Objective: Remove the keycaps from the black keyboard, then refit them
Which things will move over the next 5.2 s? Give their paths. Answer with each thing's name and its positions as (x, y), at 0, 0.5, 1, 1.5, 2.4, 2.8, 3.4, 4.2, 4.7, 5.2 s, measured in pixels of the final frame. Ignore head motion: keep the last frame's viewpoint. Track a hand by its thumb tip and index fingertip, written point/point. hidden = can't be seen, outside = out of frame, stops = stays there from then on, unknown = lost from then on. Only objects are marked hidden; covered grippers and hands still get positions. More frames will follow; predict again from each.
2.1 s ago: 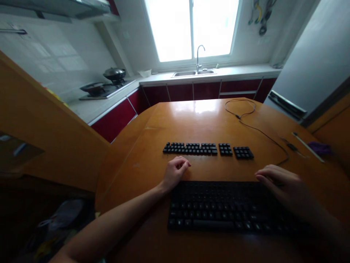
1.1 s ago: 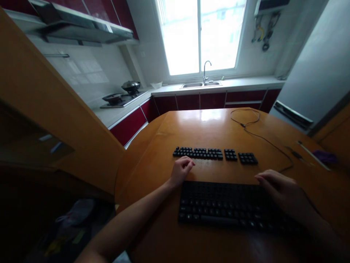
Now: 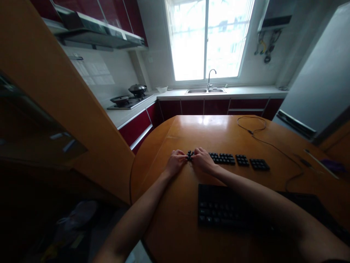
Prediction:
black keycap: (186, 159) (187, 161) (203, 194) (204, 197) (204, 199) (204, 198) hidden hidden hidden hidden
black keycap: (190, 159) (191, 161) (217, 188) (211, 197) (208, 199) (208, 198) hidden hidden hidden hidden
black keycap: (195, 157) (195, 157) (195, 157) (195, 157) (195, 157) (195, 157) (195, 157) (195, 160) (211, 186) (215, 198)
black keycap: (198, 158) (198, 158) (198, 158) (198, 158) (198, 158) (198, 158) (198, 158) (198, 160) (219, 179) (221, 196)
left hand: (186, 159)/(188, 157) (188, 161)/(187, 161) (204, 195)/(205, 196) (203, 199)/(206, 201) (203, 199)/(203, 205) (203, 197)/(201, 205) (194, 155)/(194, 154) (194, 161)/(196, 163) (211, 187)/(211, 187) (216, 199)/(216, 202)
right hand: (193, 160)/(193, 161) (191, 162)/(191, 164) (218, 188)/(216, 189) (212, 198)/(210, 200) (209, 202)/(211, 206) (209, 202)/(210, 206) (215, 181)/(211, 181) (197, 163)/(197, 165) (219, 180)/(218, 182) (222, 198)/(221, 202)

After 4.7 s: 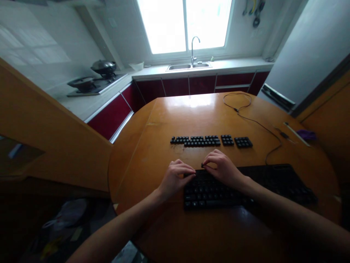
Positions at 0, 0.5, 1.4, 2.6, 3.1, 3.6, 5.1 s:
black keycap: (195, 173) (200, 184) (201, 184) hidden hidden hidden hidden
black keycap: (203, 165) (205, 182) (204, 184) hidden hidden hidden hidden
black keycap: (185, 145) (185, 145) (185, 145) (185, 145) (186, 146) (187, 147) (211, 182)
black keycap: (189, 145) (189, 145) (189, 145) (189, 145) (189, 145) (189, 146) (215, 181)
left hand: (196, 174)/(196, 174) (201, 185)/(202, 187) (200, 187)/(201, 190) (184, 157)/(185, 160) (185, 146)/(186, 144) (186, 150)/(186, 150) (210, 185)/(213, 186)
right hand: (204, 166)/(203, 168) (207, 183)/(206, 187) (205, 186)/(206, 190) (218, 171)/(217, 177) (213, 167)/(210, 170) (190, 146)/(190, 147) (216, 183)/(215, 187)

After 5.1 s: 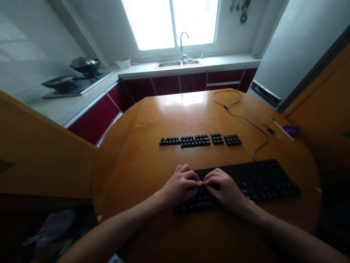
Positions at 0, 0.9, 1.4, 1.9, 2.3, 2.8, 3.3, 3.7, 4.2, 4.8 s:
black keycap: (182, 146) (182, 146) (182, 146) (182, 146) (182, 146) (183, 152) (210, 180) (210, 183) stops
black keycap: (185, 146) (185, 146) (185, 146) (185, 146) (185, 146) (189, 152) (213, 177) (214, 181) stops
left hand: (200, 187)/(203, 187) (200, 188)/(198, 191) (195, 176)/(197, 179) (182, 147)/(183, 144) (182, 148)/(184, 148) (184, 152)/(185, 153) (211, 184)/(212, 184) (210, 185)/(211, 186) stops
right hand: (206, 185)/(205, 189) (206, 187)/(208, 193) (206, 182)/(207, 189) (194, 155)/(192, 152) (187, 148)/(187, 149) (190, 154)/(188, 155) (216, 179)/(214, 182) (217, 183)/(215, 186) stops

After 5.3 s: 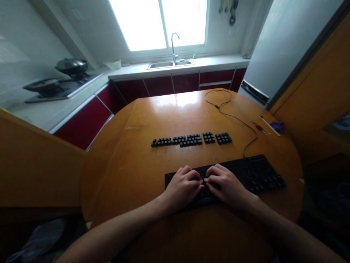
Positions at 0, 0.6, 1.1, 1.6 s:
left hand: (202, 185)/(201, 187) (202, 185)/(200, 190) (181, 146)/(181, 144) (181, 148)/(183, 150)
right hand: (208, 183)/(207, 186) (207, 183)/(208, 188) (196, 153)/(192, 152) (186, 147)/(186, 150)

